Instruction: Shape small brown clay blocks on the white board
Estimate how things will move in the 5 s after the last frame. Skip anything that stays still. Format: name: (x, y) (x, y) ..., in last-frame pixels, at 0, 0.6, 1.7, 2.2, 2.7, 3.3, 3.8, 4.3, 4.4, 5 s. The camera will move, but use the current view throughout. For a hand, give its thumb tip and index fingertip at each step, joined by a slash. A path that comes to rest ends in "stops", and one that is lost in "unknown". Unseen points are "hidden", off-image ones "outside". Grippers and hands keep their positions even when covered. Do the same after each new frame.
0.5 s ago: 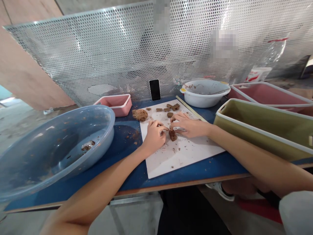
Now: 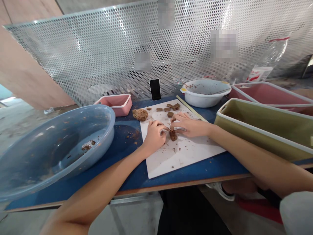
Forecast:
right hand: (175, 131)/(173, 133) (173, 132)/(173, 132) (173, 131)/(174, 132) (174, 131)/(175, 132) (174, 130)/(175, 131) (169, 131)/(169, 133) stops

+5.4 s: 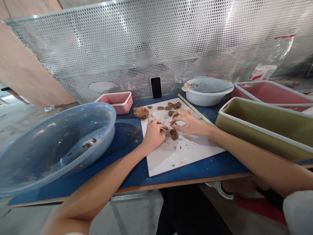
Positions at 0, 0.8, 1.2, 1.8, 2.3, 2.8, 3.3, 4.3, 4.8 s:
left hand: (160, 130)/(168, 130) (159, 129)/(167, 129) (159, 129)/(167, 129) (161, 131)/(171, 136) (164, 133)/(172, 136) (162, 134)/(171, 137) (164, 134)/(172, 137) (163, 133)/(172, 136) (166, 134)/(171, 137)
right hand: (171, 125)/(172, 127) (179, 131)/(173, 137) (179, 132)/(173, 137) (182, 130)/(177, 136) (181, 133)/(175, 137) unknown

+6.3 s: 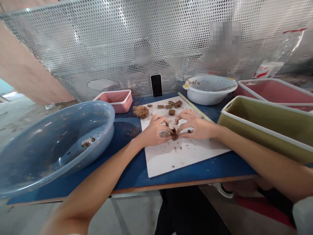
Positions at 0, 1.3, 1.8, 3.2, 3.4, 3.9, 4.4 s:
left hand: (172, 137)/(173, 135) (175, 139)/(175, 138) (172, 130)/(170, 128) stops
right hand: (178, 137)/(177, 136) (177, 137)/(177, 138) (175, 129)/(175, 128) (176, 129)/(176, 131) stops

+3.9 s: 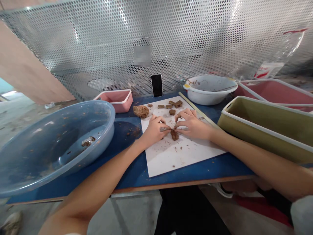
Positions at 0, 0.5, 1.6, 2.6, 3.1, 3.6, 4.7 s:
left hand: (171, 130)/(171, 130) (170, 129)/(169, 129) (160, 125)/(169, 129) (157, 125)/(165, 127) stops
right hand: (175, 129)/(175, 131) (175, 130)/(175, 130) (186, 129)/(177, 134) (188, 131)/(174, 137) (187, 133)/(173, 139) (188, 130)/(173, 137) (187, 130)/(173, 136)

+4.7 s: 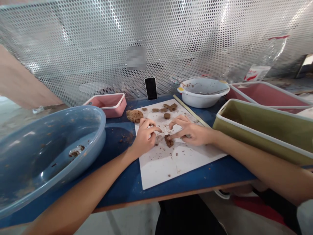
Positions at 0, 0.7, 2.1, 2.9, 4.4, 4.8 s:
left hand: (151, 131)/(160, 133) (152, 131)/(162, 134) (159, 137)/(167, 140) (152, 132)/(162, 133) stops
right hand: (182, 135)/(169, 142) (184, 136)/(170, 143) (179, 139)/(174, 141) (170, 148)/(168, 136) (171, 149)/(170, 139) (170, 146)/(166, 136)

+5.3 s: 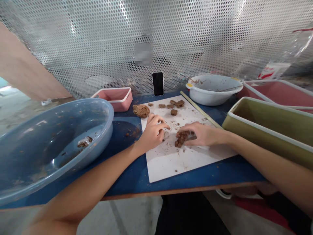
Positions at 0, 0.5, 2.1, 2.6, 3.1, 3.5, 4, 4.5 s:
small brown clay block: (180, 140) (180, 140) hidden hidden (214, 130) stops
small brown clay block: hidden hidden (189, 134) (180, 142) stops
left hand: (160, 127)/(169, 130) (160, 127)/(168, 130) (158, 126)/(167, 127) (159, 127)/(167, 127) (179, 144)/(178, 139) (180, 147)/(179, 142) (180, 150)/(181, 142) (177, 146)/(181, 144)
right hand: (183, 144)/(176, 138) (181, 144)/(177, 139) (189, 136)/(177, 121) (180, 146)/(168, 132) (186, 143)/(187, 140) (184, 145)/(184, 141) (185, 142)/(184, 139) (196, 143)/(184, 144)

